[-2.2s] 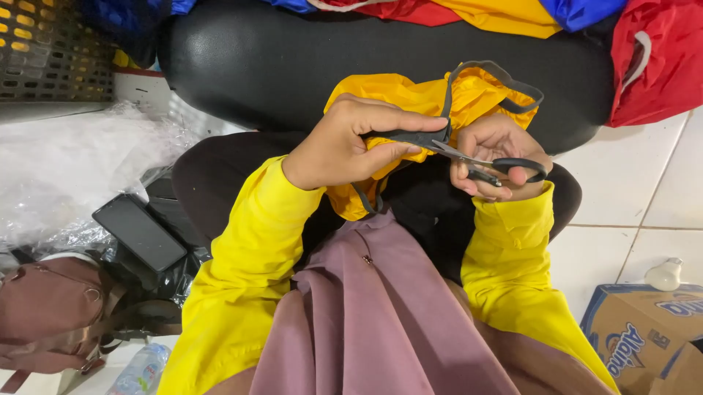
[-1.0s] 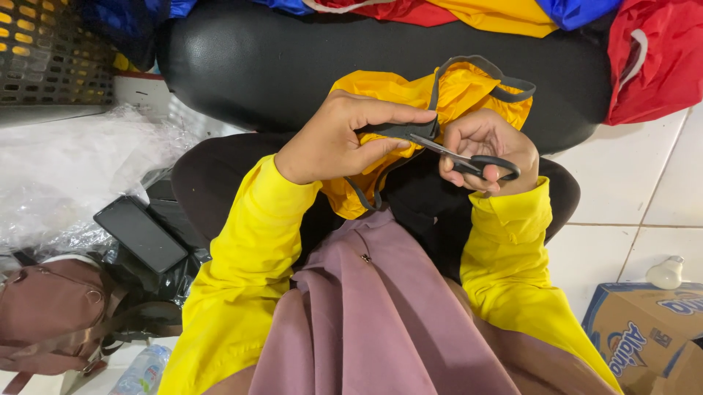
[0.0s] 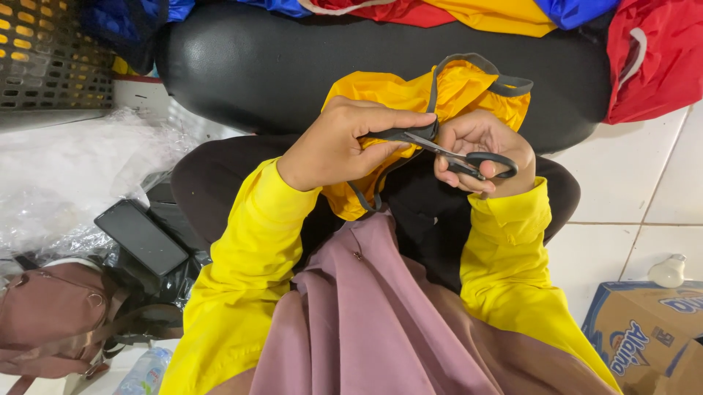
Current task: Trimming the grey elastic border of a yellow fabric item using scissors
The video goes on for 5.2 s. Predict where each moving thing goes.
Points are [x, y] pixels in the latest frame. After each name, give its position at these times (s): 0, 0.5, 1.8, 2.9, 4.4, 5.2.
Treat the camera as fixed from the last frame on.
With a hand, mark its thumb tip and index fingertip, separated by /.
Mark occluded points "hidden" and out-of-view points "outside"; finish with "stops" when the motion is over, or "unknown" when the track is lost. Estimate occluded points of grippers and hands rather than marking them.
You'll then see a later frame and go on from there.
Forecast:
yellow fabric cover with grey elastic border: [415, 97] [416, 97] [424, 71] [409, 95] [451, 85] [452, 100]
black-handled scissors: [459, 159] [456, 164] [572, 110] [512, 108] [598, 106] [676, 193]
left hand: [411, 144]/[431, 119] [409, 144]/[430, 120] [356, 88]/[362, 80] [430, 138]/[425, 122] [380, 112]/[389, 103] [301, 104]/[311, 89]
right hand: [489, 169]/[445, 169] [479, 183]/[441, 174] [521, 108]/[557, 107] [463, 119]/[494, 109] [535, 119]/[596, 90] [659, 180]/[681, 159]

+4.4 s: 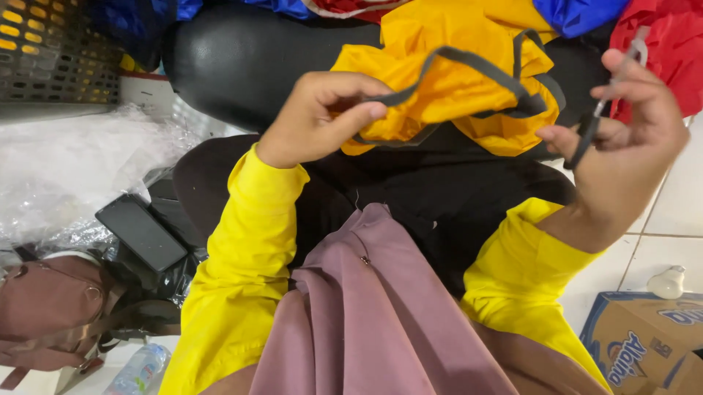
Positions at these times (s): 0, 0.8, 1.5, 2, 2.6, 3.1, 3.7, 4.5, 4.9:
yellow fabric cover with grey elastic border: [456, 82] [456, 96] [433, 68] [406, 132] [437, 73] [454, 79] [441, 94] [432, 99] [427, 79]
black-handled scissors: [601, 108] [678, 194] [618, 89] [481, 117] [617, 105] [668, 122] [662, 114] [643, 111] [616, 135]
left hand: [384, 108]/[393, 99] [306, 97]/[317, 81] [342, 53]/[336, 48] [406, 116]/[414, 120] [356, 88]/[374, 47] [368, 83]/[377, 78] [422, 154]/[397, 128] [367, 116]/[366, 138] [420, 150]/[360, 132]
right hand: [538, 119]/[600, 92] [661, 181]/[684, 160] [598, 72]/[631, 80] [445, 128]/[473, 99] [572, 117]/[599, 99] [630, 131]/[651, 108] [637, 132]/[644, 110] [616, 134]/[624, 109] [564, 160]/[594, 136]

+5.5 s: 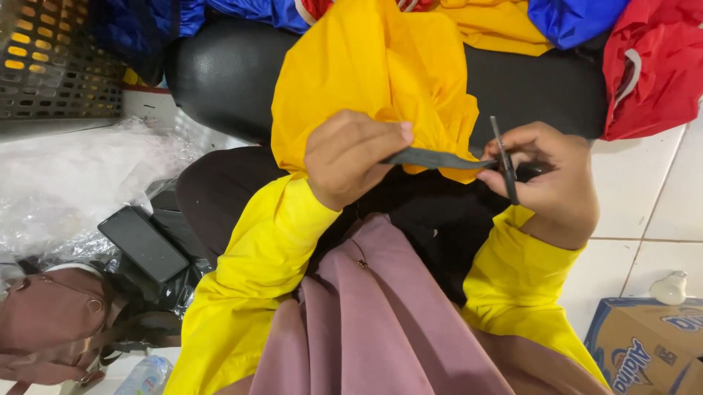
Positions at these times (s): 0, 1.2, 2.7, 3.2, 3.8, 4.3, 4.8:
yellow fabric cover with grey elastic border: [376, 88] [396, 94] [407, 103] [408, 102] [408, 99] stops
black-handled scissors: [505, 165] [506, 167] [479, 215] [479, 210] [486, 208] [483, 212] [498, 210]
left hand: [402, 148]/[406, 134] [438, 169]/[447, 149] [436, 189]/[447, 184] [439, 190]/[444, 180] [437, 186]/[446, 178] [434, 183]/[447, 182] [433, 183]/[449, 183]
right hand: [478, 177]/[498, 151] [461, 186]/[487, 164] [451, 225]/[496, 202] [454, 209]/[493, 201] [454, 227]/[501, 191] [453, 224]/[496, 199] [449, 230]/[487, 183]

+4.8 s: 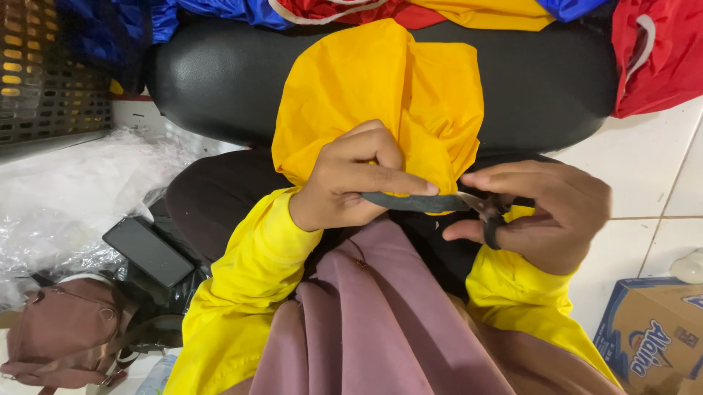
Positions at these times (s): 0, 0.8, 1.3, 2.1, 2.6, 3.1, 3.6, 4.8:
yellow fabric cover with grey elastic border: [379, 97] [390, 105] [412, 97] [384, 95] [370, 90] [366, 90] [364, 91] [358, 91]
black-handled scissors: [488, 211] [511, 198] [537, 193] [493, 200] [491, 203] [472, 197] [460, 198] [456, 194]
left hand: [414, 189]/[431, 188] [397, 179]/[402, 189] [432, 194]/[442, 173] [403, 178]/[403, 141] [397, 176]/[385, 152] [390, 165]/[388, 140] [389, 167]/[393, 144] [404, 180]/[390, 174]
right hand: [438, 233]/[475, 182] [464, 191]/[503, 182] [483, 186]/[527, 176] [446, 223]/[481, 169] [442, 234]/[493, 183] [433, 209]/[487, 186] [419, 209]/[474, 201] [424, 198]/[471, 181]

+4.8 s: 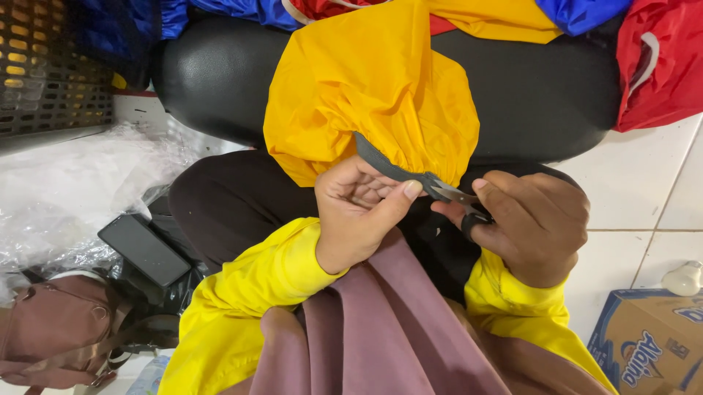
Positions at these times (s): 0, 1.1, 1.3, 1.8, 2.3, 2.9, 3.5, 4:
yellow fabric cover with grey elastic border: [373, 97] [373, 89] [372, 83] [386, 80] [406, 93] [416, 133] [419, 133] [450, 126]
black-handled scissors: [466, 203] [594, 190] [562, 183] [474, 198] [555, 155] [565, 167] [595, 150] [670, 153]
left hand: [415, 187]/[402, 181] [317, 117]/[315, 140] [303, 117]/[278, 77] [429, 195]/[419, 152] [374, 131]/[373, 128] [418, 206]/[427, 191] [383, 158]/[383, 174] [340, 137]/[369, 105]
right hand: [434, 205]/[481, 190] [549, 186]/[575, 170] [542, 176]/[563, 164] [430, 176]/[474, 177] [507, 184]/[510, 165] [539, 200]/[522, 182] [560, 176]/[556, 166] [627, 173]/[634, 161]

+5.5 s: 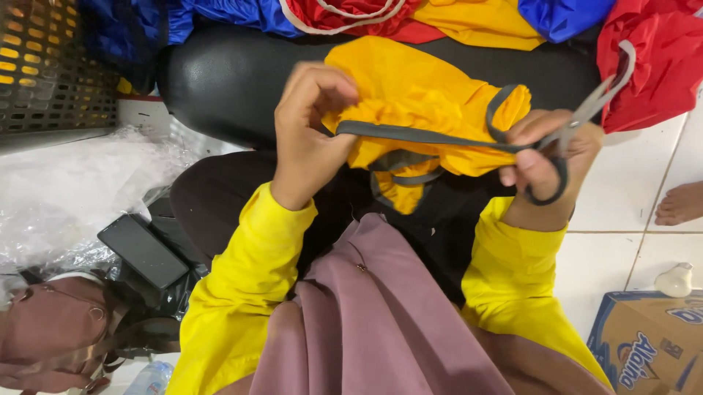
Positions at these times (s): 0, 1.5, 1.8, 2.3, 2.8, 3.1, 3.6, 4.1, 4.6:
yellow fabric cover with grey elastic border: [423, 115] [392, 132] [389, 119] [371, 97] [374, 96] [373, 97] [400, 126] [429, 127] [461, 126]
black-handled scissors: [562, 138] [562, 145] [570, 149] [449, 214] [455, 197] [469, 186] [549, 144] [609, 127] [649, 122]
left hand: [357, 105]/[355, 100] [329, 102]/[328, 91] [395, 162]/[373, 165] [403, 139]/[410, 126] [414, 167]/[421, 125] [395, 125]/[395, 129] [271, 64]/[278, 56] [358, 135]/[364, 140] [370, 143]/[389, 119]
right hand: [520, 152]/[517, 141] [511, 161]/[509, 153] [520, 161]/[517, 151] [417, 210]/[418, 203] [415, 210]/[441, 182] [431, 174]/[449, 176] [508, 157]/[513, 152] [564, 151]/[577, 139] [621, 126]/[617, 129]

